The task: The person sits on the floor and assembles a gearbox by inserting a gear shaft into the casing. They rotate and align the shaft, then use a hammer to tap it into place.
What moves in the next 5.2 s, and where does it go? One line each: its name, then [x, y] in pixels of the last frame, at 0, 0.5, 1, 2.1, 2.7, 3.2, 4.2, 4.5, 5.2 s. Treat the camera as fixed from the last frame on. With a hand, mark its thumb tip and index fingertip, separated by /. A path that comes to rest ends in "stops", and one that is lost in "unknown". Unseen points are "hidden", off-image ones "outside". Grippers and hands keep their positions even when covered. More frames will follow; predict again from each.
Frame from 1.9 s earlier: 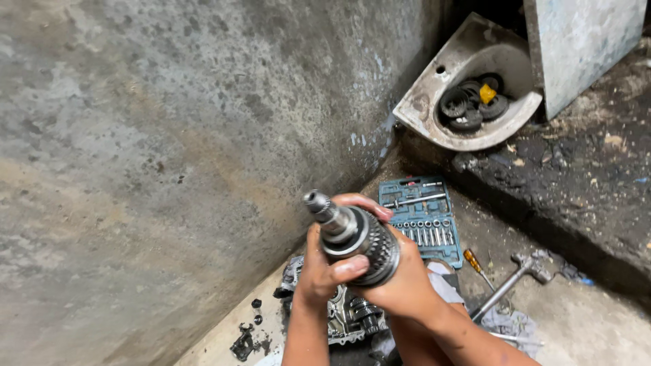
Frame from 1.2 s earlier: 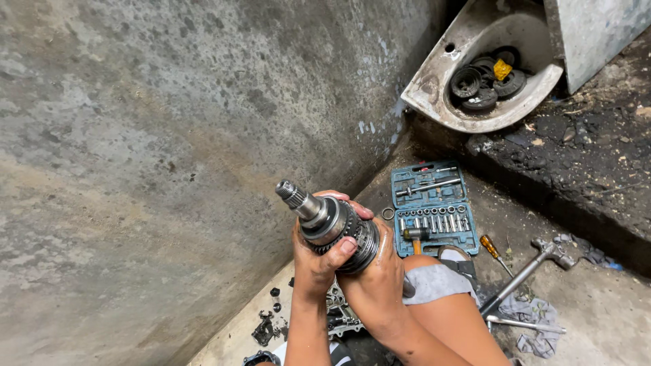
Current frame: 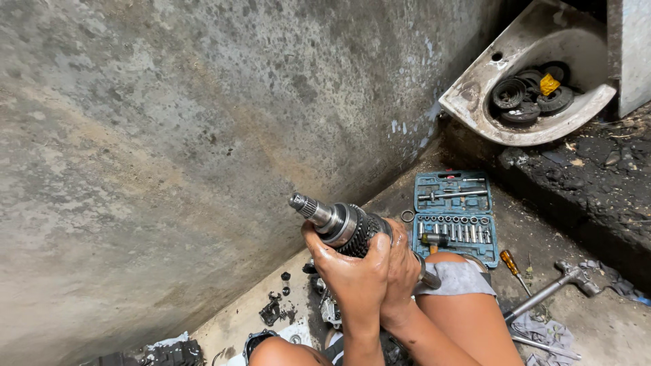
gear shaft with bearing and splined end: [356, 234] [361, 231] [371, 223] [397, 216] [388, 214] [389, 220] [422, 206] [442, 210] [447, 215]
left hand: [376, 231]/[328, 211] [373, 218]/[359, 198] [387, 206]/[368, 193] [366, 212]/[376, 179] [394, 247]/[379, 181] [393, 250]/[373, 181] [390, 235]/[393, 167] [415, 245]/[413, 172] [425, 254]/[423, 171]
right hand: [370, 242]/[385, 219] [363, 243]/[385, 216] [362, 239]/[394, 209] [375, 247]/[399, 208] [387, 244]/[391, 211] [384, 254]/[386, 211] [436, 264]/[405, 210] [477, 272]/[425, 221] [482, 258]/[427, 195]

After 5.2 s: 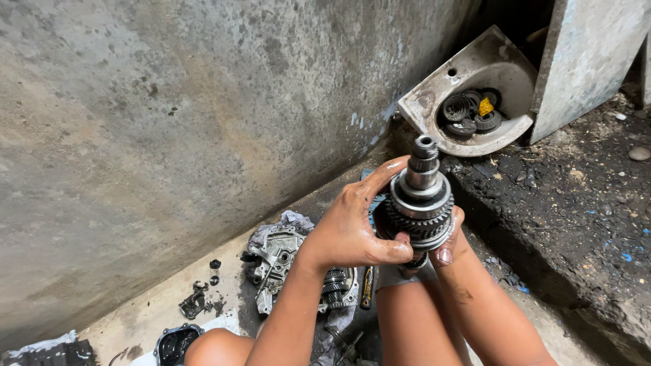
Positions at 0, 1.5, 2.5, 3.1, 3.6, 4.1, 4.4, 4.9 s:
gear shaft with bearing and splined end: [419, 206] [376, 214] [397, 209] [380, 215] [335, 213] [219, 231] [193, 260] [131, 323]
left hand: [405, 242]/[410, 160] [406, 219]/[399, 182] [411, 261]/[399, 224] [401, 251]/[386, 213] [373, 238]/[357, 215] [263, 237]/[240, 225] [238, 255]/[214, 246] [197, 289]/[170, 285]
right hand: [439, 249]/[393, 186] [374, 269]/[345, 205] [382, 264]/[367, 196] [387, 276]/[354, 212] [399, 244]/[354, 184] [412, 237]/[409, 214] [343, 215]/[350, 208] [269, 273]/[278, 273]

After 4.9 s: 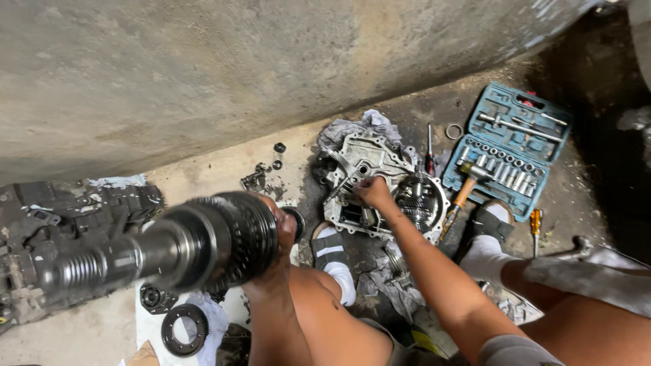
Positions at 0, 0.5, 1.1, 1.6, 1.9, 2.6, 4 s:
gear shaft with bearing and splined end: [214, 242] [216, 257] [250, 181] [319, 162] [351, 155] [357, 154] [338, 155]
metal shift fork with rod: [348, 173] [345, 164] [420, 168] [500, 225] [482, 210] [455, 222] [411, 207]
left hand: [290, 218]/[258, 203] [270, 217]/[239, 201] [305, 188]/[271, 166] [366, 185]/[347, 157] [399, 188]/[388, 163] [404, 192]/[390, 161] [381, 195]/[373, 155]
right hand: [345, 184]/[353, 185] [336, 170]/[351, 180] [403, 186]/[414, 175] [508, 213]/[491, 219] [480, 211]/[472, 199] [459, 217]/[451, 212] [490, 200]/[464, 154]

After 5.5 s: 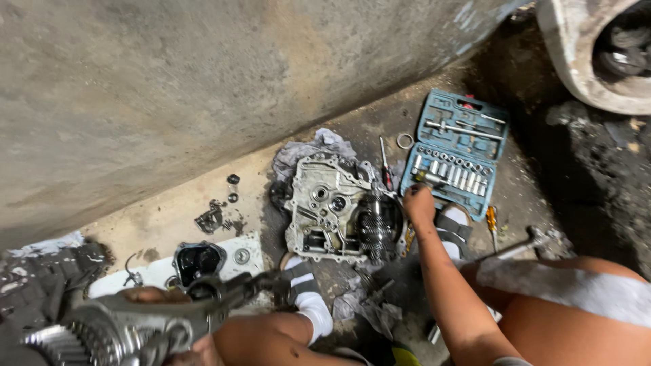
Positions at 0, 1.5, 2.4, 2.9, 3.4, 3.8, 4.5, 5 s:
gear shaft with bearing and splined end: [86, 341] [231, 232] [157, 253] [115, 294] [130, 270] [147, 254] [142, 264] [165, 230]
metal shift fork with rod: [163, 323] [312, 227] [228, 247] [195, 282] [210, 256] [231, 243] [217, 260] [250, 222]
left hand: [203, 330]/[159, 295] [277, 266]/[251, 226] [209, 286]/[201, 234] [181, 326]/[184, 271] [185, 303]/[182, 251] [200, 291]/[199, 244] [185, 297]/[192, 249] [212, 259]/[210, 245]
right hand: [403, 179]/[409, 179] [416, 220]/[422, 226] [401, 245]/[407, 235] [422, 227]/[426, 230] [401, 249]/[403, 263] [402, 252]/[404, 271] stops

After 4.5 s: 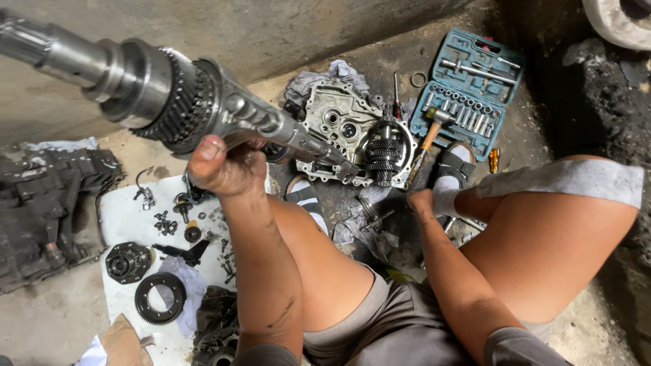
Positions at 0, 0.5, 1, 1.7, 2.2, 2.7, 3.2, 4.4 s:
gear shaft with bearing and splined end: [175, 100] [191, 92] [188, 110] [194, 87] [159, 113] [187, 102] [57, 105] [185, 93]
metal shift fork with rod: [242, 114] [271, 99] [262, 116] [272, 77] [236, 100] [263, 90] [169, 71] [209, 80]
left hand: [212, 141]/[219, 101] [233, 129]/[231, 118] [234, 149]/[221, 116] [243, 109]/[224, 86] [211, 124]/[203, 115] [238, 114]/[229, 104] [143, 121]/[119, 101] [211, 97]/[195, 88]
right hand: [404, 181]/[407, 197] [403, 182]/[402, 196] [409, 173]/[417, 184] [416, 165]/[417, 172] [437, 111]/[442, 108] [381, 129]/[377, 123] [455, 110]/[451, 97] [218, 87]/[211, 79]

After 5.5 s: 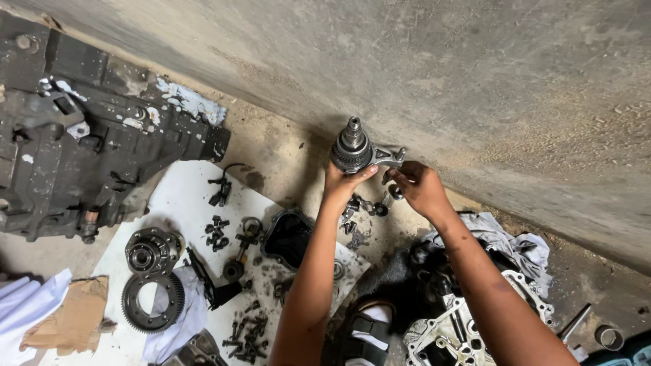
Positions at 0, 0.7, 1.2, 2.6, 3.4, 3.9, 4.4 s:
left hand: [377, 168]/[356, 139] [372, 158]/[343, 133] [379, 160]/[352, 129] [339, 224]/[288, 190] outside/[476, 304] outside outside
right hand: [387, 170]/[393, 168] [413, 256]/[411, 244] [389, 169]/[397, 148] [533, 314]/[531, 293] outside outside outside

